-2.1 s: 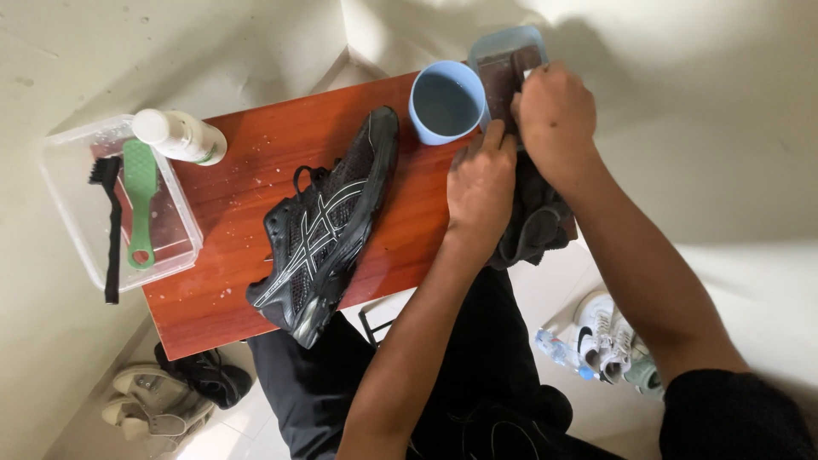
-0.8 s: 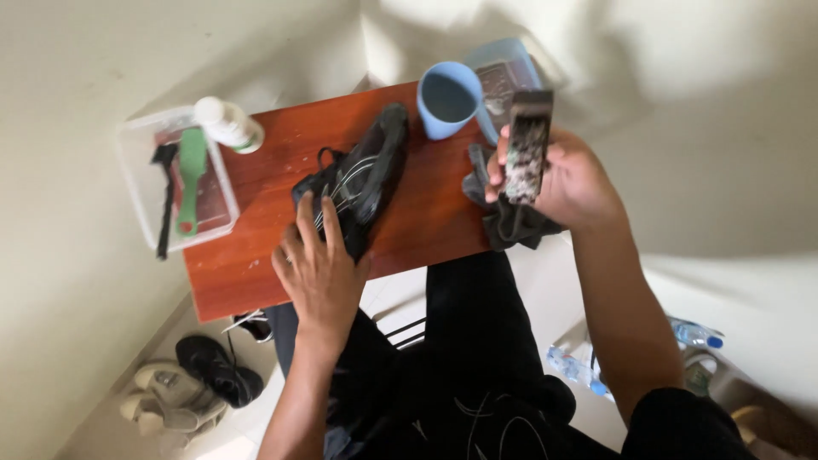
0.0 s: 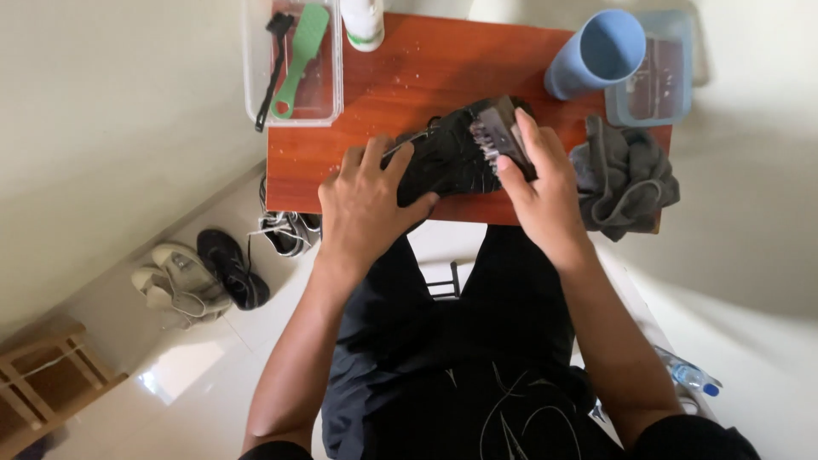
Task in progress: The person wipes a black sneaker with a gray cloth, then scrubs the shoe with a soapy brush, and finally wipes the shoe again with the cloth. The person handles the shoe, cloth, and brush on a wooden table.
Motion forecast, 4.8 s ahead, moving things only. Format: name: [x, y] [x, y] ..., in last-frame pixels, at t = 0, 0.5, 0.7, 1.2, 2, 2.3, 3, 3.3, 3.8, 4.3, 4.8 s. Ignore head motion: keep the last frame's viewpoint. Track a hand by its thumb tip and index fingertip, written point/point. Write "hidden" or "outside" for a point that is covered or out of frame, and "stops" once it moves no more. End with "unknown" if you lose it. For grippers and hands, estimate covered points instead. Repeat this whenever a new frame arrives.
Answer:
brown scrub brush: [505, 138] [469, 125] [480, 117] [452, 132] [468, 112] [489, 127] [493, 157] [481, 175] [494, 172] [462, 187] [469, 198]
left hand: [430, 203]/[407, 151] [418, 214]/[402, 155] [419, 213]/[401, 153] [426, 216]/[407, 153] [430, 215]/[408, 151] [432, 217]/[408, 156] [432, 229]/[408, 160] [428, 235]/[406, 167] [434, 229]/[409, 177] [434, 231]/[413, 184] [437, 232]/[413, 177]
right hand: [501, 158]/[519, 109] [468, 146]/[479, 98] [480, 131]/[494, 83] [455, 152]/[453, 107] [466, 134]/[479, 83] [483, 146]/[498, 98] [491, 172]/[508, 130] [477, 196]/[493, 152] [490, 186]/[516, 147] [459, 203]/[467, 167] [468, 209]/[483, 177]

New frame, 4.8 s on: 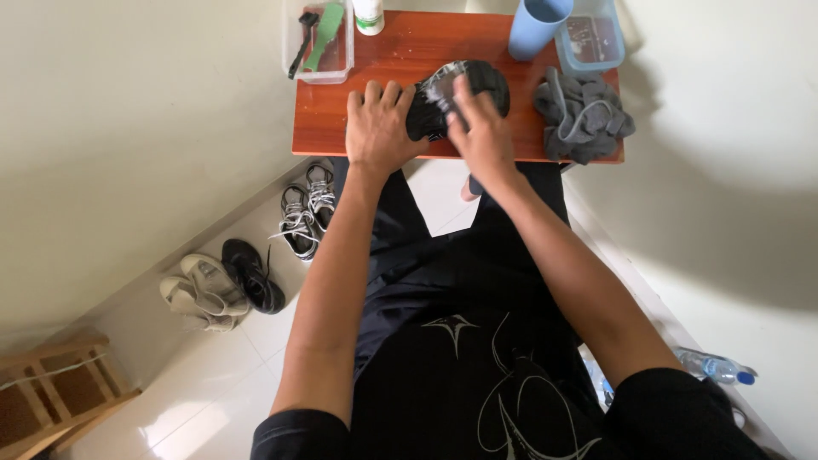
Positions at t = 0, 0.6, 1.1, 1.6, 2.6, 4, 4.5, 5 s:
brown scrub brush: [451, 100] [436, 85] [443, 60] [436, 54] [473, 101] [440, 80] [461, 110] [431, 78]
right hand: [453, 114]/[459, 76] [437, 103]/[441, 63] [442, 77]/[453, 35] [436, 71]/[444, 29] [470, 117]/[483, 79] [440, 95]/[447, 53] [460, 127]/[470, 89] [434, 95]/[435, 54]

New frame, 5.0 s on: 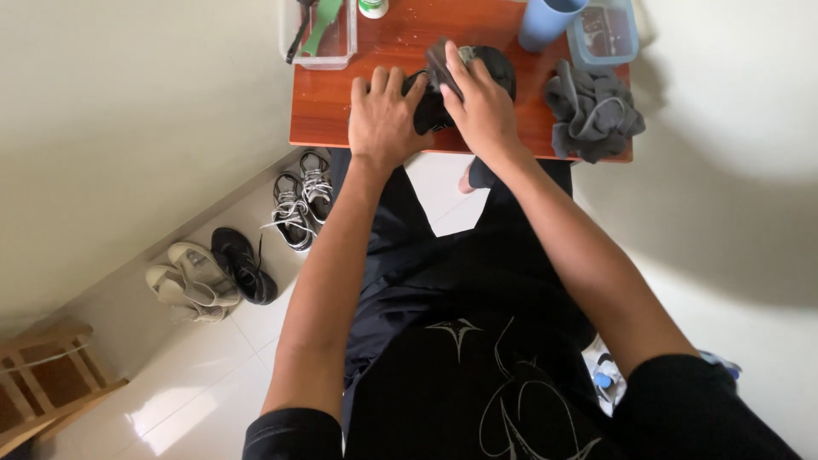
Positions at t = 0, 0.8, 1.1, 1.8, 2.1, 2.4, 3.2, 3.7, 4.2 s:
brown scrub brush: [442, 69] [476, 74] [458, 94] [460, 94] [458, 98] [475, 85] [466, 111] [464, 122] [469, 128]
right hand: [444, 87]/[448, 43] [473, 88]/[490, 50] [463, 105]/[471, 66] [461, 108]/[471, 69] [463, 106]/[474, 68] [474, 100]/[488, 64] [466, 125]/[479, 92] [462, 140]/[473, 103] [468, 145]/[480, 110]

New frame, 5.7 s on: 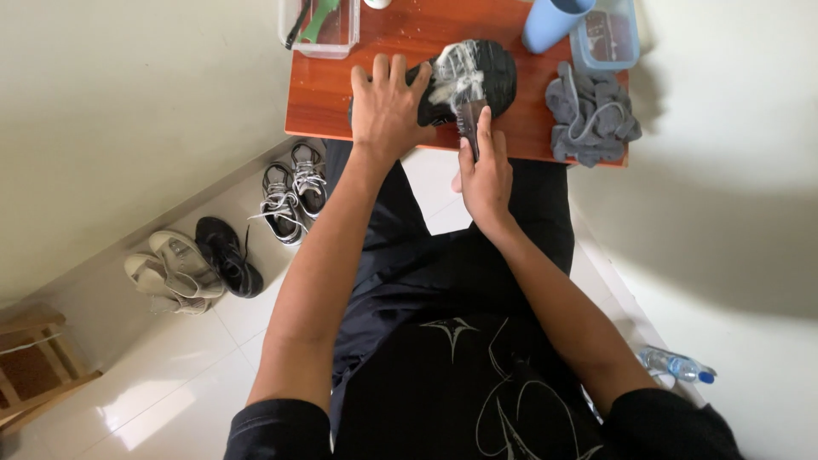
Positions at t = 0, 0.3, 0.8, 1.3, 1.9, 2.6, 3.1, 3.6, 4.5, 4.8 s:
brown scrub brush: [470, 125] [470, 76] [472, 82] [479, 105] [484, 106] [484, 79] [472, 95] [472, 89] [460, 121] [471, 149]
right hand: [465, 142]/[487, 108] [464, 92]/[488, 55] [467, 99]/[488, 61] [474, 121]/[492, 86] [480, 121]/[501, 86] [478, 95]/[499, 59] [467, 112]/[487, 77] [466, 106]/[491, 69] [455, 139]/[474, 106] [471, 160]/[481, 131]

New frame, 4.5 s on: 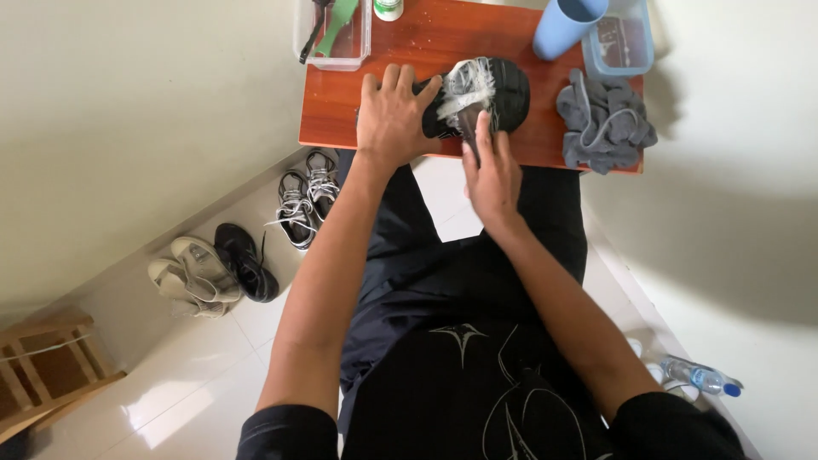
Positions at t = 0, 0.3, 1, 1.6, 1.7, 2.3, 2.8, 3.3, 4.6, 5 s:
brown scrub brush: [470, 129] [481, 157] [487, 136] [486, 133] [473, 119] [454, 84] [485, 62] [487, 65] [489, 96] [490, 86]
right hand: [466, 146]/[484, 114] [482, 167]/[492, 139] [484, 153]/[501, 117] [485, 150]/[500, 112] [472, 135]/[484, 96] [454, 102]/[465, 59] [483, 77]/[503, 36] [483, 77]/[508, 37] [487, 110]/[505, 73] [486, 102]/[503, 62]

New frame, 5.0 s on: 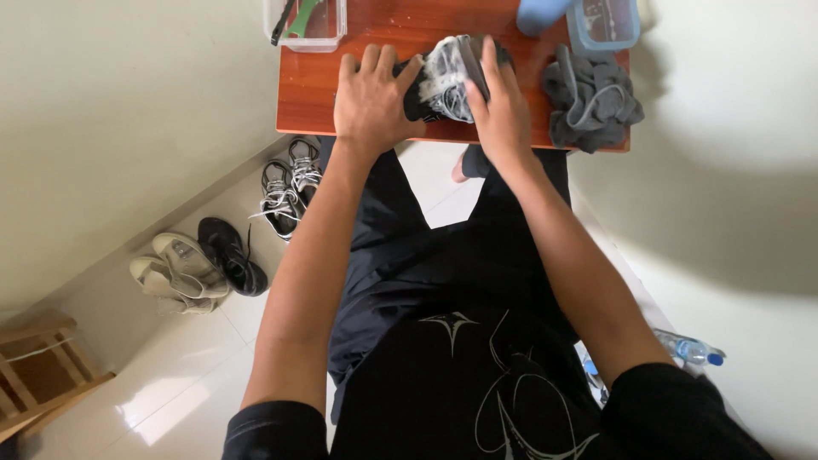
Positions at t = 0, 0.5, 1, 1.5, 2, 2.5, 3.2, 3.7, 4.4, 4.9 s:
brown scrub brush: [474, 65] [463, 36] [469, 42] [476, 69] [478, 94] [462, 62] [460, 76] [455, 33] [458, 67] [449, 29]
right hand: [471, 82]/[487, 39] [461, 52]/[479, 7] [466, 58]/[485, 12] [473, 87]/[492, 44] [474, 111]/[493, 69] [458, 78]/[476, 33] [456, 95]/[475, 50] [451, 53]/[470, 6] [452, 89]/[470, 43] [447, 47]/[464, 1]

